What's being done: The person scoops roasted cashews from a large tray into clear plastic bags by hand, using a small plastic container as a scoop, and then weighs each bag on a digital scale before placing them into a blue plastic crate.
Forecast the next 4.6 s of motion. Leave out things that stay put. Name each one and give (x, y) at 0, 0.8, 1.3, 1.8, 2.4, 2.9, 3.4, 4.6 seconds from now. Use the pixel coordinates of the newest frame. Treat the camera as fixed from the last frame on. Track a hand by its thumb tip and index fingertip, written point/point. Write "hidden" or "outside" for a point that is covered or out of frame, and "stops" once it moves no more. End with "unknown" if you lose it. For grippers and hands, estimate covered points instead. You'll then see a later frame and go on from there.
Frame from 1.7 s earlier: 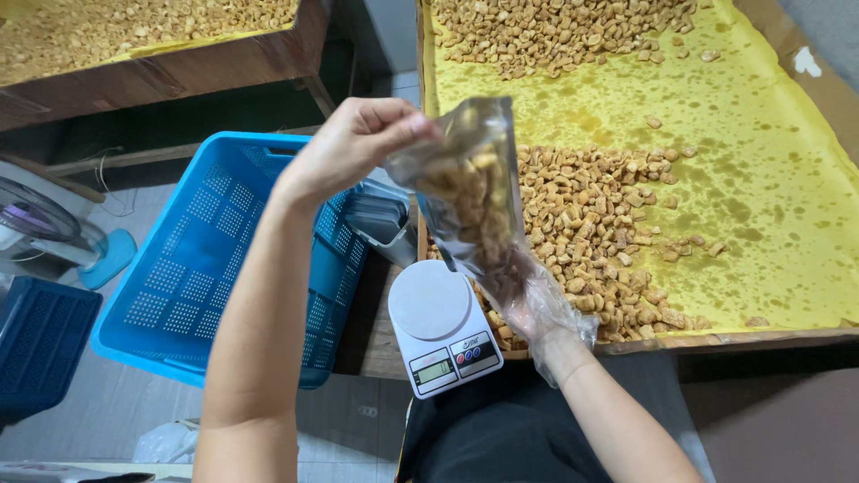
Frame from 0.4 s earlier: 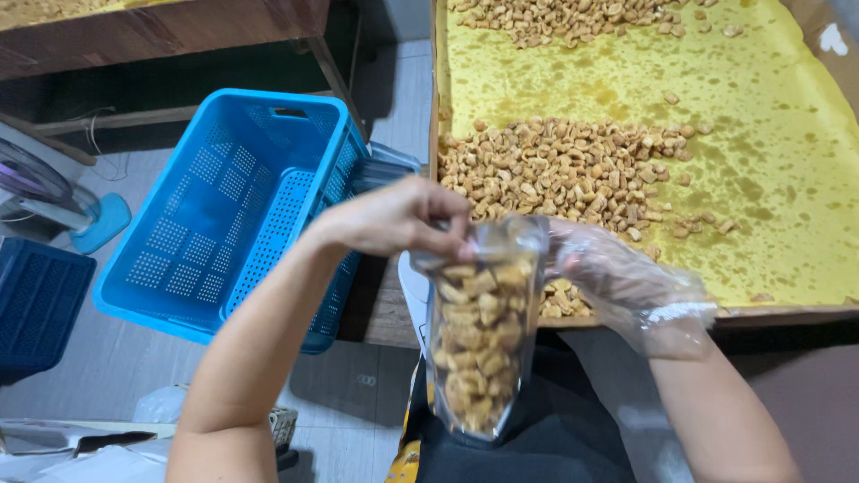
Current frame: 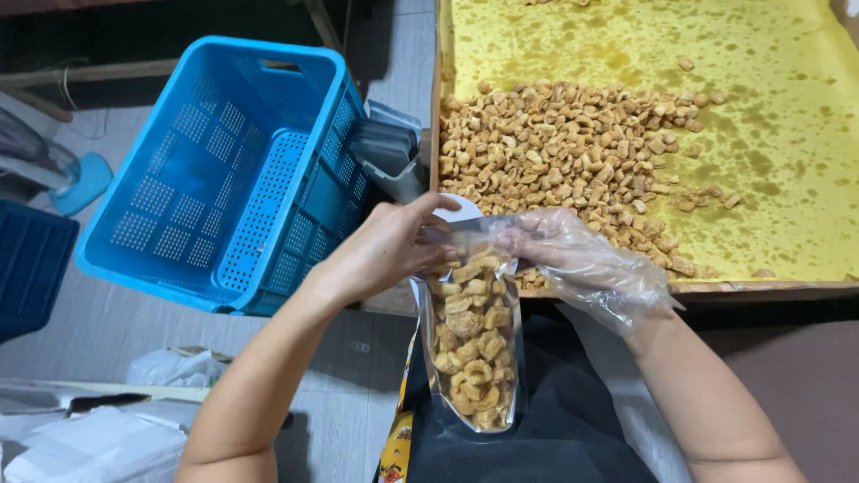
clear and silver stand-up pouch: (472, 326) (461, 330) (363, 296) (257, 140) hidden hidden hidden hidden
left hand: (455, 250)/(454, 205) (388, 286)/(388, 285) (311, 254)/(338, 233) (246, 139)/(241, 124) (345, 189)/(337, 180) (311, 138)/(300, 142) (378, 165)/(389, 174) (544, 202)/(538, 201)
right hand: (496, 238)/(480, 247) (480, 245)/(476, 243) (354, 224)/(345, 222) (258, 118)/(248, 115) (328, 167)/(328, 162) (363, 76)/(364, 74) (499, 155)/(496, 149) (561, 176)/(546, 179)

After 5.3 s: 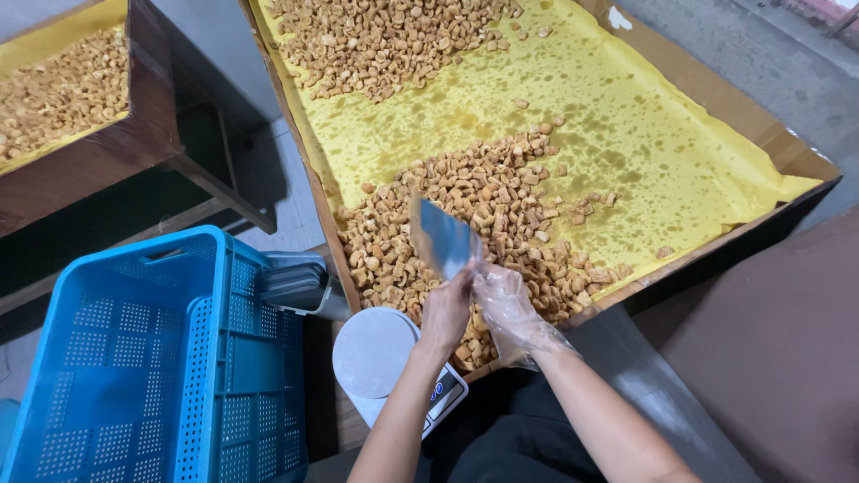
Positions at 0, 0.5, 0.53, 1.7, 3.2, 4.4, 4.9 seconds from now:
clear and silver stand-up pouch: (444, 237) (453, 241) (462, 226) (450, 265) (434, 228) (431, 233) (403, 248)
left hand: (467, 287)/(473, 259) (446, 291)/(421, 246) (448, 288)/(421, 244) (366, 285)/(352, 260) (376, 256)/(375, 249) (410, 241)/(429, 211) (385, 264)/(389, 224)
right hand: (475, 273)/(473, 270) (464, 249)/(458, 249) (462, 250)/(457, 250) (509, 265)/(512, 245) (473, 224)/(465, 228) (442, 180)/(436, 209) (409, 229)/(419, 190)

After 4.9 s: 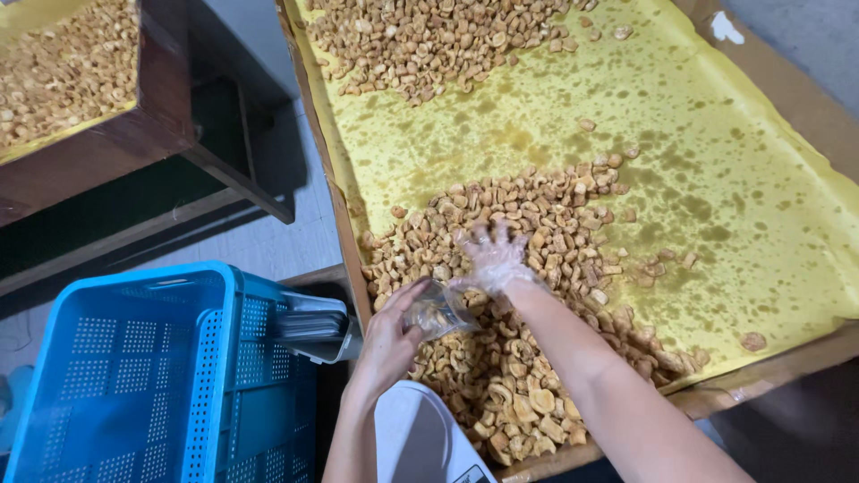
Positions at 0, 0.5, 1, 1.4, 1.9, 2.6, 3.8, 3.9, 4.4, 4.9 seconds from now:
clear and silver stand-up pouch: (440, 311) (440, 315) (452, 303) (500, 302) (498, 296) (456, 310) (495, 294) (494, 294) (497, 298) (450, 314)
left hand: (417, 330)/(424, 279) (411, 330)/(425, 284) (443, 323)/(436, 272) (489, 303)/(481, 252) (489, 291)/(478, 246) (435, 327)/(434, 278) (477, 286)/(471, 237) (476, 285)/(472, 236) (470, 287)/(474, 239) (429, 296)/(437, 258)
right hand: (446, 278)/(460, 226) (526, 315)/(495, 292) (517, 289)/(510, 273) (515, 206)/(502, 199) (488, 221)/(480, 203) (539, 252)/(573, 217) (474, 206)/(486, 181) (471, 210)/(488, 185) (469, 220)/(482, 202) (506, 340)/(503, 313)

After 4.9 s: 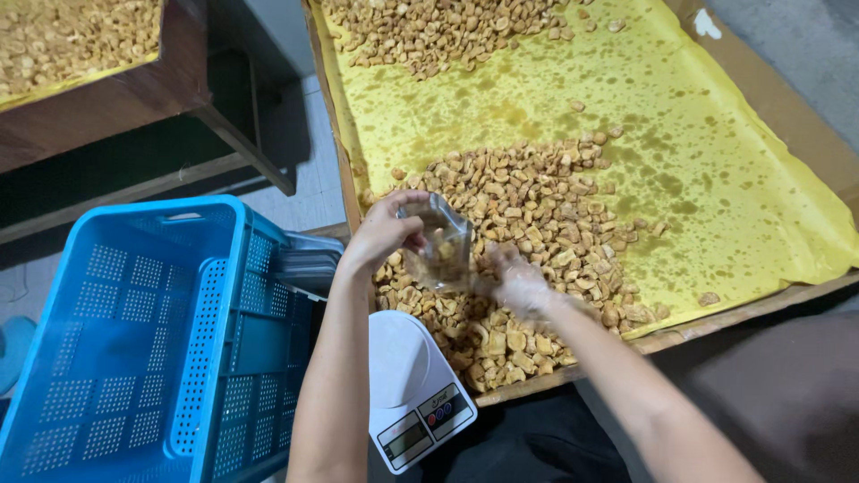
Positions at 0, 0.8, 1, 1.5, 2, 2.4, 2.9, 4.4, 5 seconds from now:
clear and silver stand-up pouch: (438, 246) (438, 237) (460, 237) (464, 238) (454, 245) (432, 248) (443, 246) (444, 257) (354, 354)
left hand: (420, 226)/(429, 196) (426, 233)/(431, 190) (440, 231)/(449, 186) (446, 231)/(456, 189) (440, 239)/(452, 199) (417, 249)/(429, 212) (424, 246)/(433, 205) (418, 258)/(435, 217) (321, 358)/(319, 313)
right hand: (485, 269)/(485, 253) (481, 189)/(482, 199) (459, 171)/(454, 148) (435, 155)/(432, 160) (489, 153)/(481, 145) (525, 263)/(527, 249) (520, 268)/(517, 255) (485, 219)/(482, 210) (475, 288)/(475, 275)

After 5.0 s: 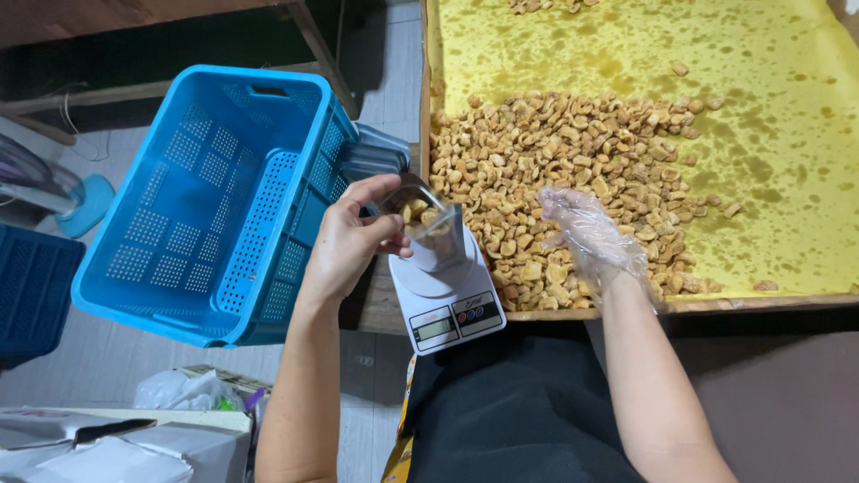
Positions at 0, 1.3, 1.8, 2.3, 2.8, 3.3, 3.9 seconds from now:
clear and silver stand-up pouch: (427, 228) (430, 229) (471, 199) (505, 120) (507, 95) (516, 105) (460, 137)
left hand: (399, 221)/(402, 185) (406, 261)/(400, 207) (451, 141)/(425, 148) (486, 57)/(443, 68) (521, 169)/(483, 82) (514, 175)/(492, 116) (471, 189)/(441, 128)
right hand: (543, 207)/(542, 200) (526, 229)/(523, 225) (496, 127)/(481, 129) (574, 193)/(535, 192) (560, 160)/(531, 151) (557, 167)/(528, 160) (617, 200)/(612, 190)

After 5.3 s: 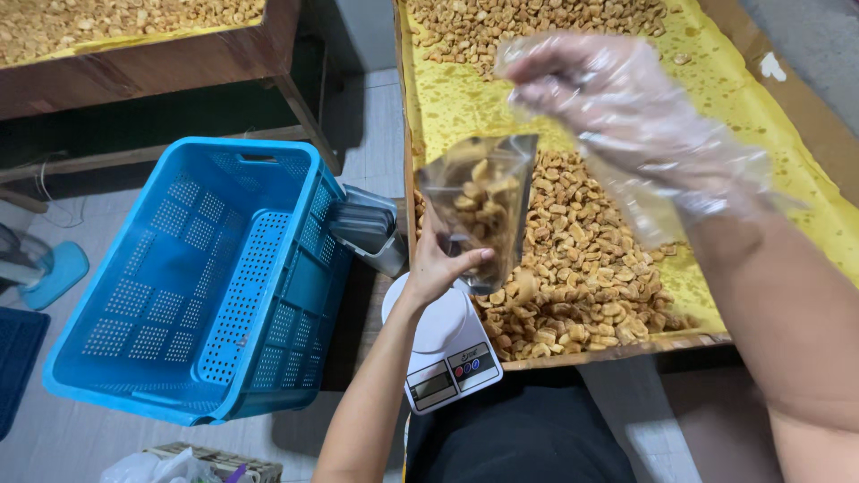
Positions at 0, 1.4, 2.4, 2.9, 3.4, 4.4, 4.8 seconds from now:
clear and silver stand-up pouch: (479, 208) (485, 215) (479, 205) (489, 197) (460, 236) (487, 377) (482, 218)
left hand: (491, 254)/(450, 190) (494, 254)/(449, 184) (487, 250)/(460, 196) (484, 231)/(418, 129) (441, 189)/(423, 185) (464, 318)/(450, 317) (471, 225)/(456, 211)
right hand: (521, 114)/(508, 96) (493, 163)/(493, 153) (571, 194)/(551, 151) (514, 257)/(503, 243) (539, 249)/(506, 235) (523, 302)/(513, 303) (591, 265)/(580, 256)

